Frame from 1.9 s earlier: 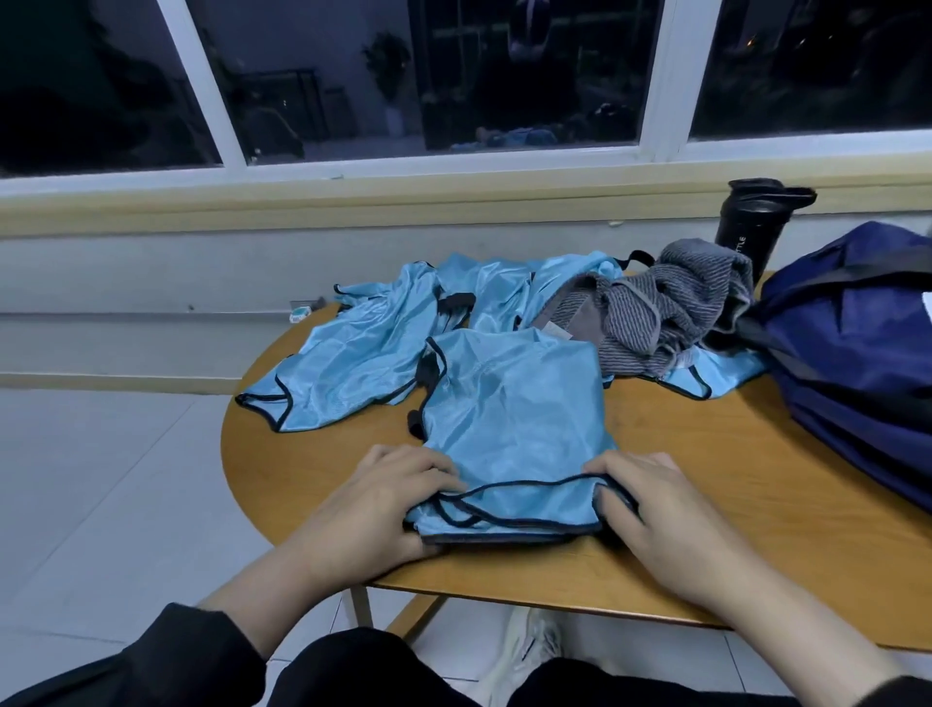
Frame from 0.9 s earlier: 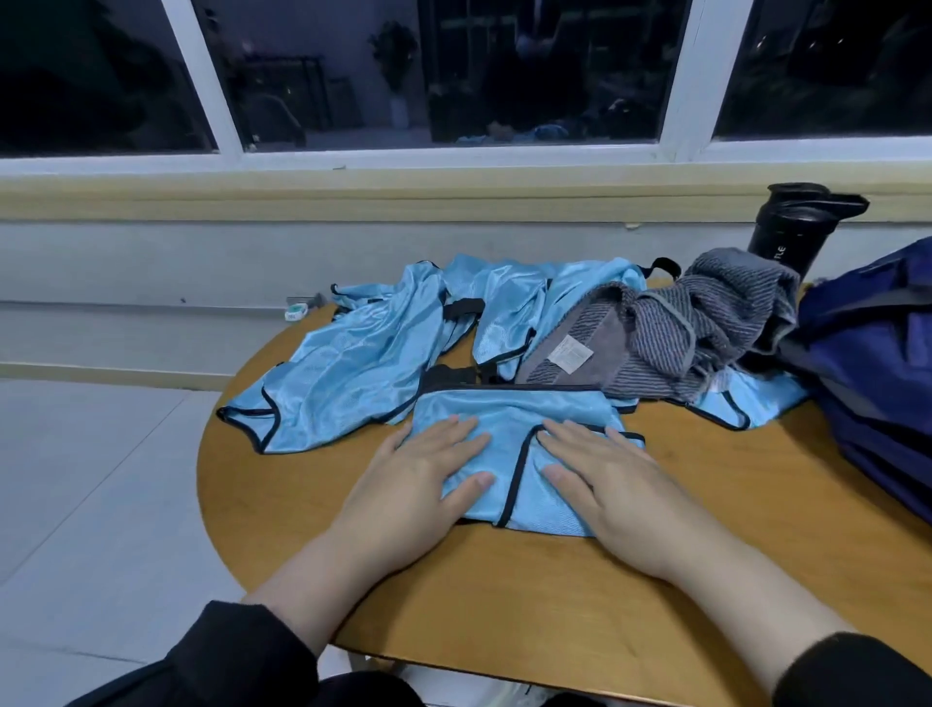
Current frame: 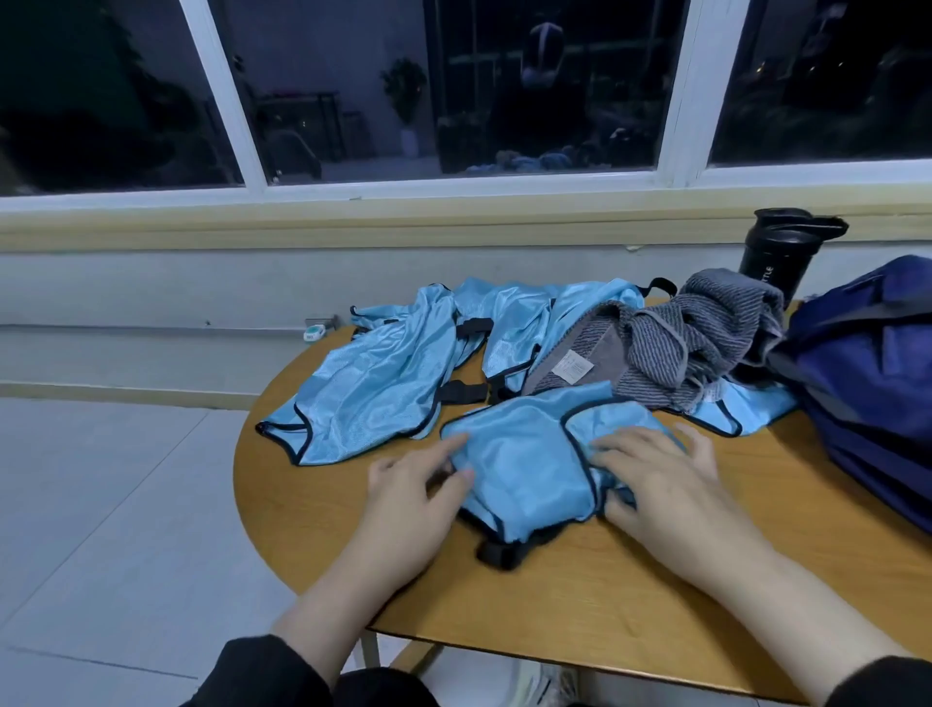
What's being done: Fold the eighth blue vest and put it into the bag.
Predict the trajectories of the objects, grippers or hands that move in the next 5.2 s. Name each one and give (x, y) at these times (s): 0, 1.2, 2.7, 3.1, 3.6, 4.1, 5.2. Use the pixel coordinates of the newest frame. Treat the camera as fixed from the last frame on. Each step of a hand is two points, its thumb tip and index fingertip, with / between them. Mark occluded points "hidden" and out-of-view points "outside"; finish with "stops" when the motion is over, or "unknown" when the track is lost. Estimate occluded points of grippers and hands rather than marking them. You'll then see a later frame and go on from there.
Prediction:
light blue vest with black trim: (542, 466) (617, 486) (603, 457) (623, 445) (642, 489) outside outside
navy duffel bag with white label: (871, 379) (871, 379) (871, 379) (871, 379) (871, 379) (871, 379) outside
left hand: (472, 467)/(477, 433) (564, 531)/(577, 485) (578, 495)/(583, 425) (590, 427)/(575, 398) (583, 432)/(599, 420) (710, 388)/(737, 379) outside
right hand: (607, 501)/(589, 470) (679, 520)/(684, 540) (628, 506)/(619, 436) (655, 423)/(637, 424) (675, 450)/(634, 450) outside/(914, 408) outside

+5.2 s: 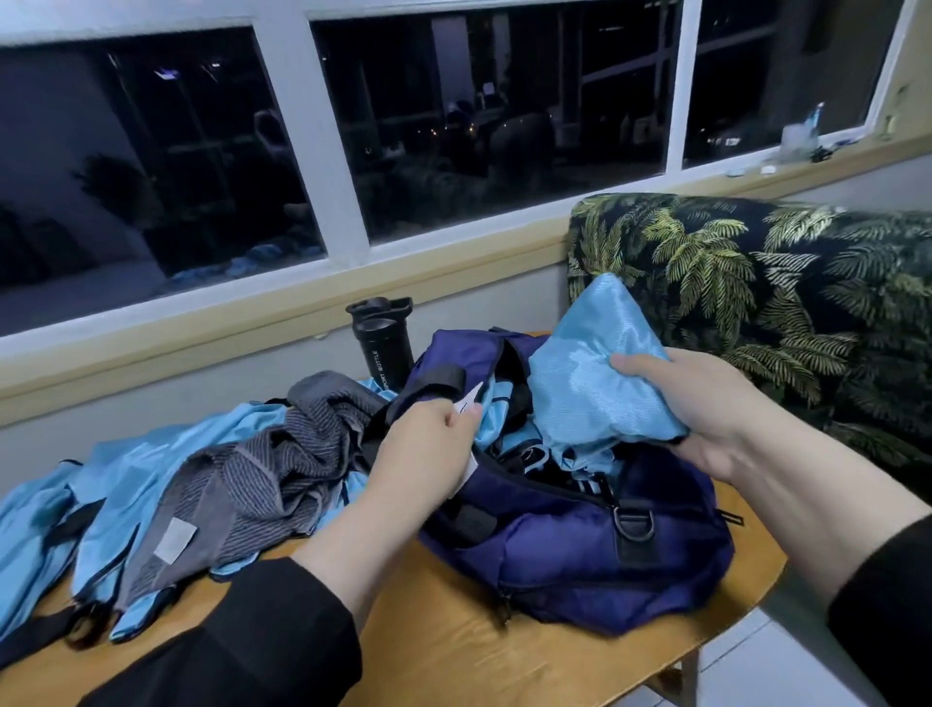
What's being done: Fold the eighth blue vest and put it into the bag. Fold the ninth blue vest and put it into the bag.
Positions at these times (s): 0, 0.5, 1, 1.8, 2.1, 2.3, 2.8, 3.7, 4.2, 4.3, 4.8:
light blue vest with black trim: (597, 372) (541, 381) (478, 325) (602, 384) (606, 393) (593, 393) (583, 401) hidden hidden hidden hidden
light blue vest with black trim: (29, 547) (29, 547) (29, 547) (29, 547) (29, 547) (29, 547) (29, 547) (29, 547) (24, 674) (27, 670) (88, 649)
navy duffel bag with white label: (568, 503) (587, 511) (567, 502) (582, 481) (577, 483) (576, 488) (536, 478) stops
left hand: (475, 397)/(446, 441) (552, 354)/(567, 376) (475, 310)/(481, 313) (590, 368)/(558, 377) (623, 398)/(620, 371) (637, 415)/(618, 388) (447, 364)/(450, 345) outside outside outside outside
right hand: (612, 363)/(602, 364) (550, 376)/(526, 379) (590, 402)/(606, 390) (660, 318)/(665, 343) (657, 337)/(671, 359) (639, 359)/(641, 369) (597, 333)/(593, 328) (4, 653)/outside (35, 630)/(3, 640) (28, 627)/outside (31, 622)/outside

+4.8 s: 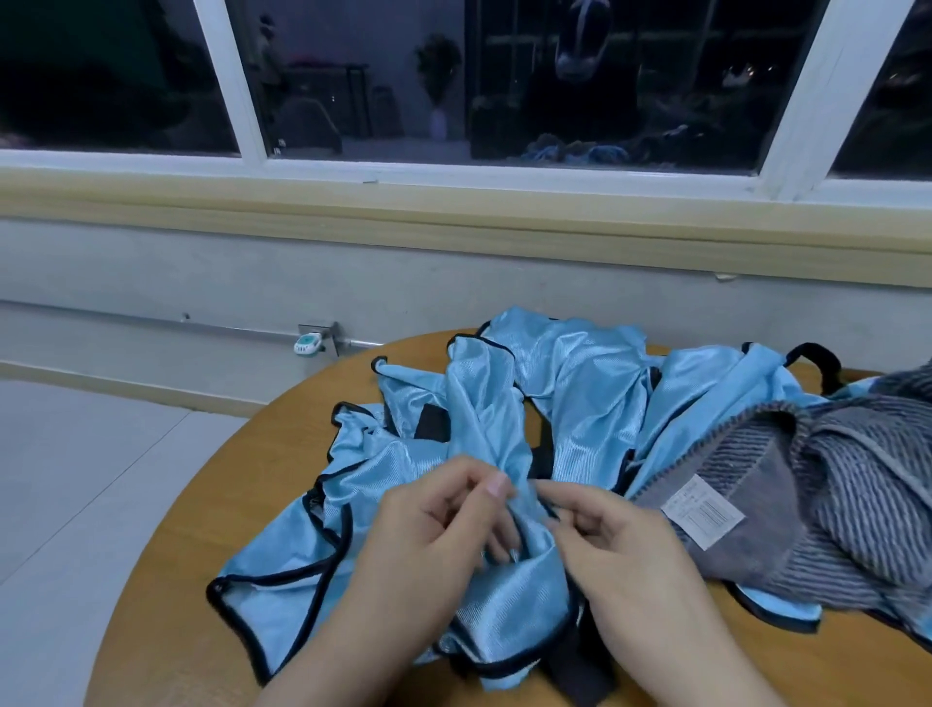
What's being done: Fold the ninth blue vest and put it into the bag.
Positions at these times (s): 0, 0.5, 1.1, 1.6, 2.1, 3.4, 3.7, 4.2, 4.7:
light blue vest with black trim: (422, 496) (466, 469) (481, 517) (494, 530) (474, 617) hidden outside outside hidden
left hand: (511, 474)/(520, 510) (507, 498)/(522, 487) (449, 423)/(454, 398) (505, 472)/(487, 486) (447, 459)/(436, 517) (464, 81)/(529, 109) (571, 329)/(516, 214) outside unknown
right hand: (532, 521)/(516, 496) (636, 459)/(613, 430) (581, 482)/(561, 490) (590, 475)/(566, 481) (654, 480)/(627, 459) unknown

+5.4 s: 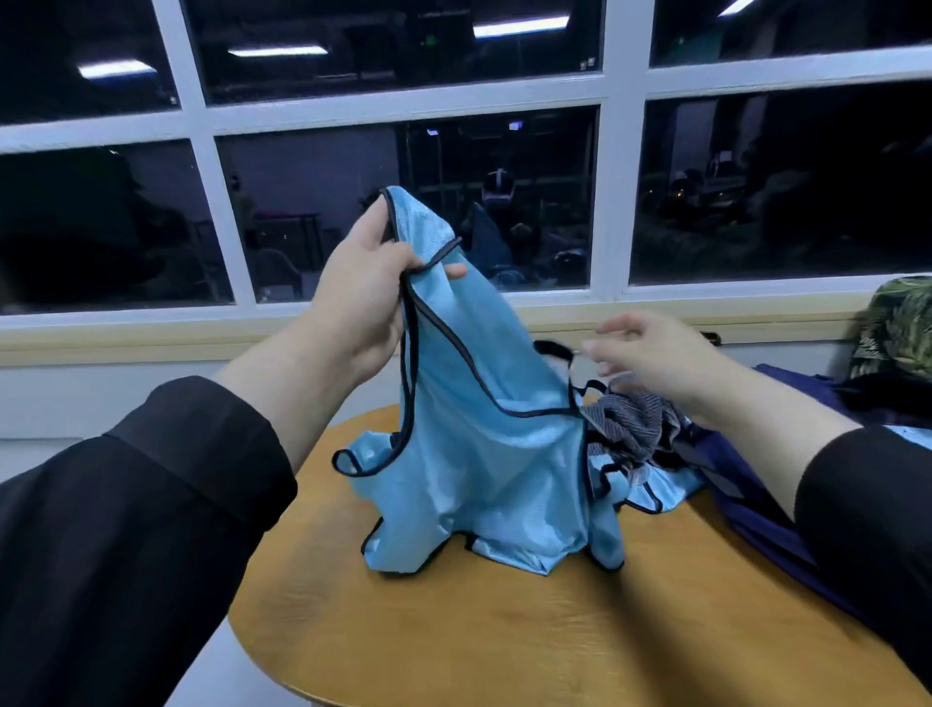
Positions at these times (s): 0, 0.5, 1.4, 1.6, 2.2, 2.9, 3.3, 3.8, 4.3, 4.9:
light blue vest with black trim: (481, 423) (479, 479) (477, 475) (483, 442) (501, 366) (482, 352) (475, 305) (468, 299) (458, 368) (486, 352)
left hand: (411, 269)/(430, 206) (497, 317)/(511, 335) (382, 336)/(400, 348) (385, 272)/(399, 273) (365, 92)/(378, 96) (315, 65)/(328, 75) (215, 1)/(228, 4) outside outside (247, 11)/outside
right hand: (583, 345)/(591, 338) (482, 325)/(475, 344) (542, 264)/(532, 292) (547, 216)/(541, 233) (581, 105)/(586, 118) (621, 9)/(628, 24) outside outside outside outside

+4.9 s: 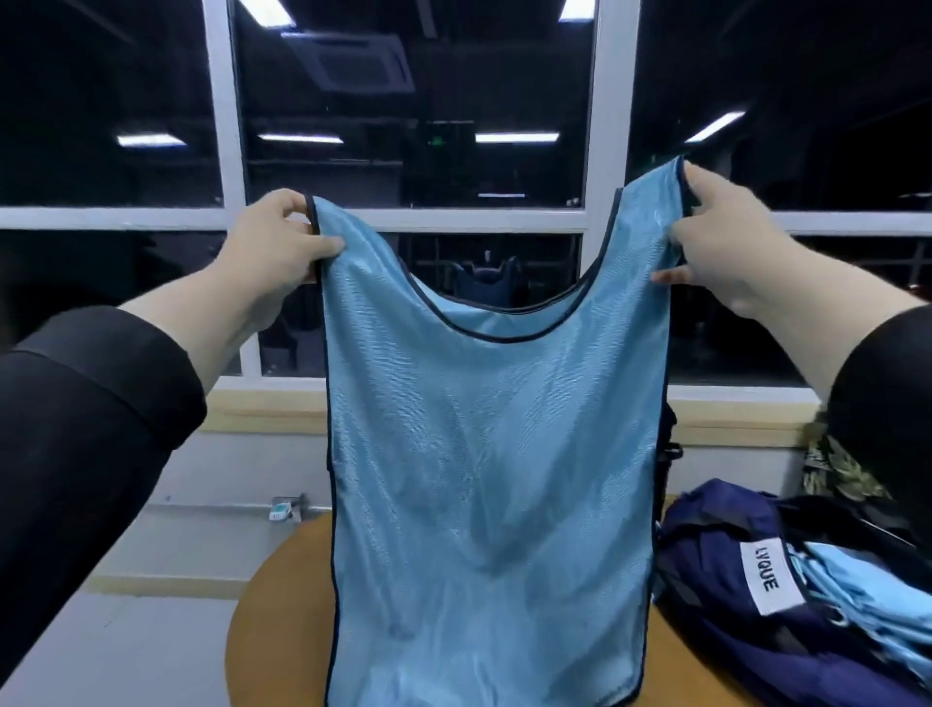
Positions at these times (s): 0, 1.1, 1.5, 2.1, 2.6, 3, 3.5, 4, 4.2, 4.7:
light blue vest with black trim: (492, 481) (490, 497) (481, 533) (484, 604) (477, 607) (470, 617) (470, 608) (456, 614) stops
left hand: (346, 241)/(331, 216) (372, 316)/(384, 308) (386, 381)/(397, 369) (370, 594)/(370, 611) (438, 626)/(428, 597) (419, 628)/(414, 598) (476, 665)/(475, 662) (463, 678)/(457, 661) outside/(480, 684) (438, 688)/(443, 674)
right hand: (670, 234)/(662, 171) (610, 324)/(594, 296) (572, 378)/(564, 350) (564, 706)/(542, 678) (531, 691)/(524, 683) (524, 627)/(515, 621) (520, 638)/(523, 657) (551, 613)/(554, 634) (551, 607)/(568, 658) (583, 617)/(558, 624)

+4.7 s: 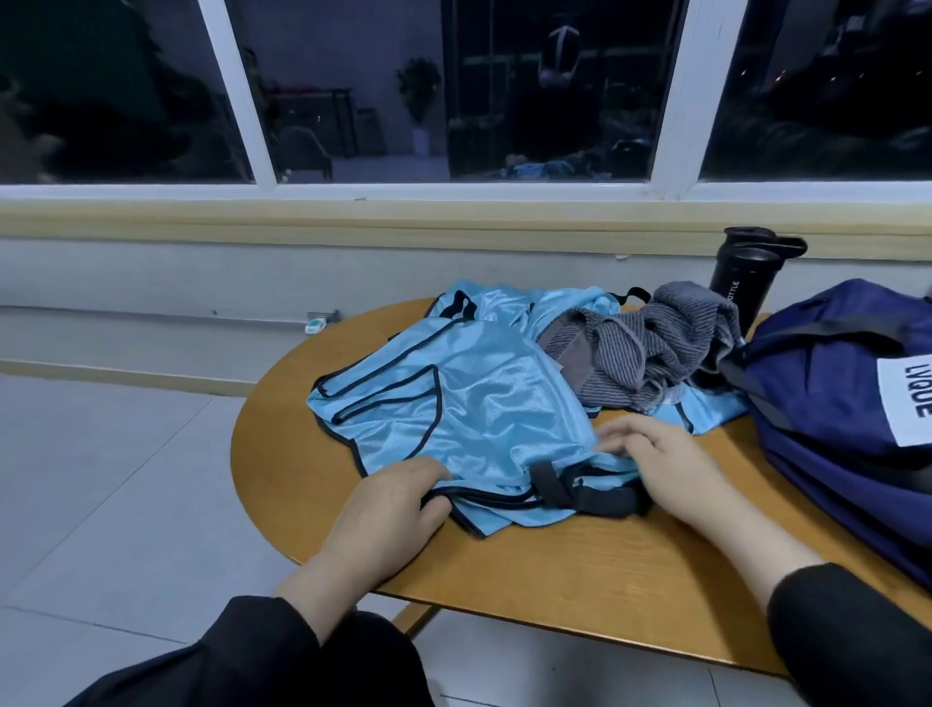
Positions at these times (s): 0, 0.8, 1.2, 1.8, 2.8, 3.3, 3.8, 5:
light blue vest with black trim: (473, 420) (457, 400) (399, 384) (410, 393) (416, 388) (453, 400) (455, 406) (499, 424)
left hand: (443, 493)/(450, 480) (410, 441)/(425, 449) (283, 344)/(285, 320) (360, 375)/(359, 346) (404, 403)/(410, 388) (432, 471)/(445, 448) (433, 462)/(431, 451) (481, 400)/(485, 360)
right hand: (626, 436)/(593, 441) (570, 319)/(555, 327) (434, 276)/(442, 272) (430, 389)/(428, 378) (418, 466)/(421, 467) (501, 473)/(500, 451) (533, 466)/(507, 460) (569, 362)/(551, 374)

